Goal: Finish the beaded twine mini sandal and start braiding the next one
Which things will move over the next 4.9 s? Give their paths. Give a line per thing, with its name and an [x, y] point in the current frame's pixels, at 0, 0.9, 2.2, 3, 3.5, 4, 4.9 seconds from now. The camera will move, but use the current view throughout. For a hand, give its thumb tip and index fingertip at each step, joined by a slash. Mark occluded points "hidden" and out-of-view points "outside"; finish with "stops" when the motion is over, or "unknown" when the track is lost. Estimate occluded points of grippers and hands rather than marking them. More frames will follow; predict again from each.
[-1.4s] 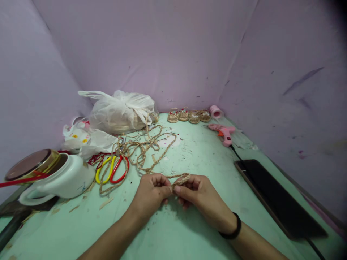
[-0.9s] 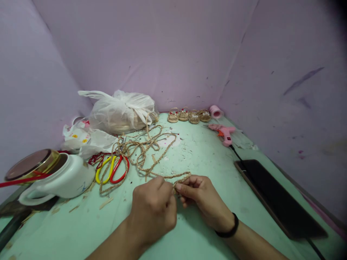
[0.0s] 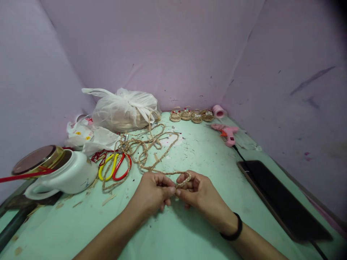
braided jute twine: [181, 183] [179, 184] [175, 186] [173, 182] [176, 183] [178, 179] [175, 199]
left hand: [176, 189]/[175, 189] [172, 197]/[170, 204] [175, 190]/[171, 197] [174, 187]/[170, 194] [172, 189]/[171, 196] [172, 197]/[178, 201] [171, 199]/[187, 196]
right hand: [174, 193]/[177, 185] [176, 198]/[177, 183] [181, 183]/[175, 185] [173, 188]/[174, 194] [174, 187]/[178, 194] [172, 185]/[179, 190] [182, 208]/[179, 207]

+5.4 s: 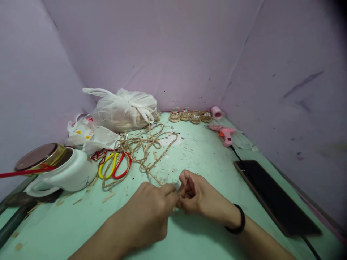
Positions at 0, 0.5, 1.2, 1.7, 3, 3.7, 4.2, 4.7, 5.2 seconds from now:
braided jute twine: [177, 194] [178, 202] [172, 184] [174, 188] [170, 172] [169, 169] [178, 179] [173, 202] [182, 176]
left hand: [165, 205]/[178, 204] [165, 210]/[175, 213] [170, 190]/[172, 196] [172, 186]/[172, 196] [172, 179]/[172, 188] [158, 168]/[159, 156] [169, 185]/[170, 193] [174, 190]/[178, 194] [170, 178]/[172, 182]
right hand: [179, 207]/[185, 188] [179, 212]/[187, 186] [180, 192]/[168, 189] [182, 190]/[170, 187] [173, 186]/[168, 192] [180, 176]/[183, 183] [190, 176]/[192, 182] [167, 224]/[174, 242] [197, 171]/[199, 177]

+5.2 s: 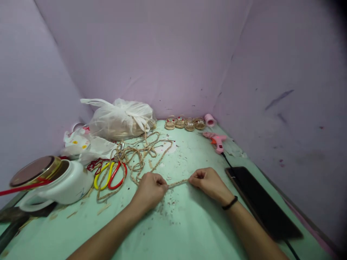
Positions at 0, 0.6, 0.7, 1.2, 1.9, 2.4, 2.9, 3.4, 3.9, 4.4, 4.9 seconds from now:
braided jute twine: [177, 184] [180, 182] [180, 182] [180, 183] [181, 182] [185, 181] [148, 185] [177, 183] [189, 179] stops
pink hot glue gun: [217, 141] [217, 141] [217, 141] [217, 141] [217, 141] [217, 141] [217, 135] [166, 140] [170, 184] stops
left hand: [166, 187]/[168, 191] [166, 183]/[164, 187] [167, 183]/[163, 186] [166, 184]/[165, 189] [170, 179]/[168, 179] [222, 147]/[216, 149] [229, 137]/[221, 134] [178, 144]/[185, 147] [174, 185]/[178, 195] [178, 184]/[179, 195] [177, 183]/[177, 195]
right hand: [192, 179]/[194, 185] [195, 181]/[195, 185] [194, 181]/[196, 185] [194, 180]/[196, 184] [196, 180]/[195, 183] [198, 179]/[194, 181] [195, 175]/[192, 178] [196, 179]/[194, 183] [197, 178]/[196, 184] stops

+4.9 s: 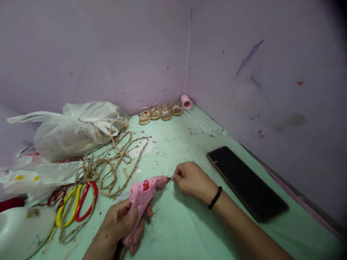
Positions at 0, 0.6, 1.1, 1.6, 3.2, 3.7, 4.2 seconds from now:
braided jute twine: [170, 179] [170, 179] [168, 180] [166, 181] [161, 184] stops
pink hot glue gun: [142, 196] [142, 196] [138, 201] [133, 205] hidden hidden hidden
left hand: [140, 205]/[150, 212] [141, 205]/[148, 217] [137, 210]/[144, 225] [132, 216]/[139, 230] unknown

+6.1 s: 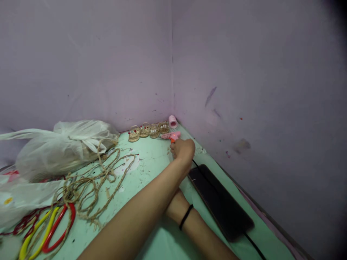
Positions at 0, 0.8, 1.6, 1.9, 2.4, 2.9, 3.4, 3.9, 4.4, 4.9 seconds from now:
braided jute twine: hidden hidden [132, 200] [129, 202] [128, 202] [125, 205] [125, 207] [124, 206] [126, 205] [126, 214]

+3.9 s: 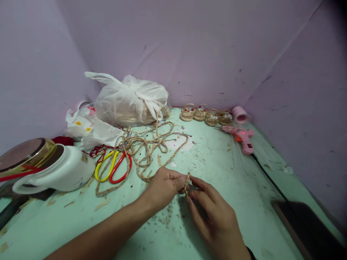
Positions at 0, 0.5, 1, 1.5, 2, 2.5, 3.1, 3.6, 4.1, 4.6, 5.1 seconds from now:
braided jute twine: [187, 183] [189, 182] [191, 192] [192, 194] [192, 197] [193, 201] [193, 200] [195, 201] [192, 200] [191, 202] [193, 205]
left hand: [192, 178]/[190, 193] [196, 183]/[198, 193] [190, 198]/[198, 199] [186, 203]/[191, 196] [184, 200]/[189, 194] [182, 203]/[184, 204] [178, 199]/[183, 203] [175, 200]/[183, 204] [175, 201]/[183, 203] [171, 203]/[182, 205] [171, 203]/[182, 204]
right hand: [192, 200]/[186, 197] [189, 199]/[183, 188] [203, 197]/[200, 184] [205, 199]/[197, 194] [203, 201]/[198, 200] [204, 200]/[200, 207] [203, 207]/[199, 207] [205, 194]/[199, 197] [200, 198]/[198, 203] [202, 201]/[199, 205] [203, 211]/[198, 205]

